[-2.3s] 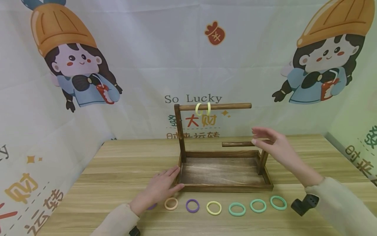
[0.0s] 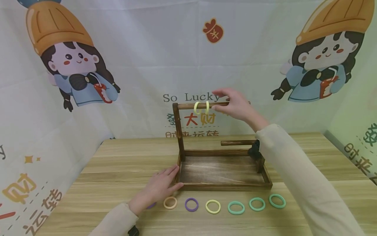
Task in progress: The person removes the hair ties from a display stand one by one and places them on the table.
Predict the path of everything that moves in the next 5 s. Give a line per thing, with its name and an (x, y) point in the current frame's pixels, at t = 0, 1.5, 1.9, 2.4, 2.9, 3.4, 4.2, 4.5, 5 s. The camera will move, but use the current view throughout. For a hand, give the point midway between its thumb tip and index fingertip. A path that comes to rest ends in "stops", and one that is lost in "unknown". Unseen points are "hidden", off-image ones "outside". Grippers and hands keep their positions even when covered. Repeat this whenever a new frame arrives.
yellow hair tie: (207, 108) (207, 107) (208, 107) (214, 106) (219, 105) (226, 105) (239, 103) (243, 104) (251, 104)
right hand: (206, 102) (199, 108) (200, 108) (205, 108) (209, 108) (217, 107) (228, 106) (232, 106) (239, 106)

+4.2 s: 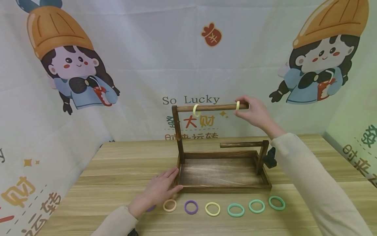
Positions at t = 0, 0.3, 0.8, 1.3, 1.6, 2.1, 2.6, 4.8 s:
yellow hair tie: (237, 106) (242, 106) (250, 106) (254, 108) (257, 111) (262, 114) (266, 118) (280, 156)
right hand: (227, 108) (231, 108) (237, 108) (241, 110) (244, 112) (249, 114) (253, 118) (265, 153)

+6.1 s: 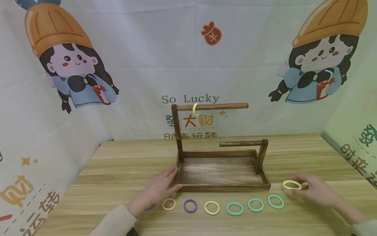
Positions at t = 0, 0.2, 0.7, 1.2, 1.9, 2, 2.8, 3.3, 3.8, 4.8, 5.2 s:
yellow hair tie: (292, 185) (294, 190) (292, 193) (292, 196) stops
right hand: (277, 181) (278, 184) (277, 188) (275, 185) (270, 148) (268, 143) (248, 116) (231, 107) (216, 103) (194, 104) (190, 105)

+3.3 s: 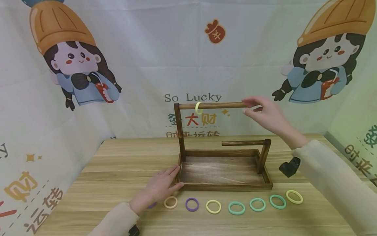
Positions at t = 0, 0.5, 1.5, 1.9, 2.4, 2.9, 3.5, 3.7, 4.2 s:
yellow hair tie: (198, 108) (198, 108) (198, 108) (198, 108) (198, 108) (198, 108) (201, 107) (205, 106) (213, 105)
right hand: (234, 106) (219, 102) (196, 103) (193, 104) (191, 107) (191, 108) (194, 108) (197, 107) (204, 107)

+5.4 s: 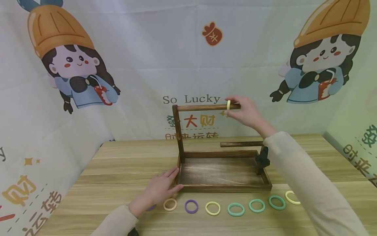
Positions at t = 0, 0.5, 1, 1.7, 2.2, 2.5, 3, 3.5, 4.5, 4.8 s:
yellow hair tie: (229, 105) (235, 105) (243, 105) (255, 107) (263, 114) (267, 119) (273, 129) (277, 143) (286, 168) (292, 174)
right hand: (218, 107) (224, 106) (231, 106) (242, 108) (249, 113) (253, 118) (258, 128) (261, 141) (270, 165) (274, 171)

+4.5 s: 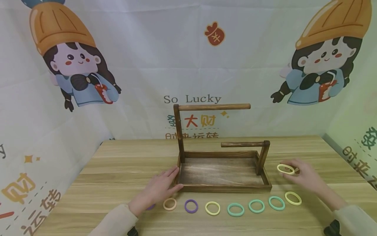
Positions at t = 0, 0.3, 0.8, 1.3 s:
yellow hair tie: (286, 169) (292, 175) (302, 183) (309, 191)
right hand: (270, 166) (275, 171) (284, 178) (289, 185)

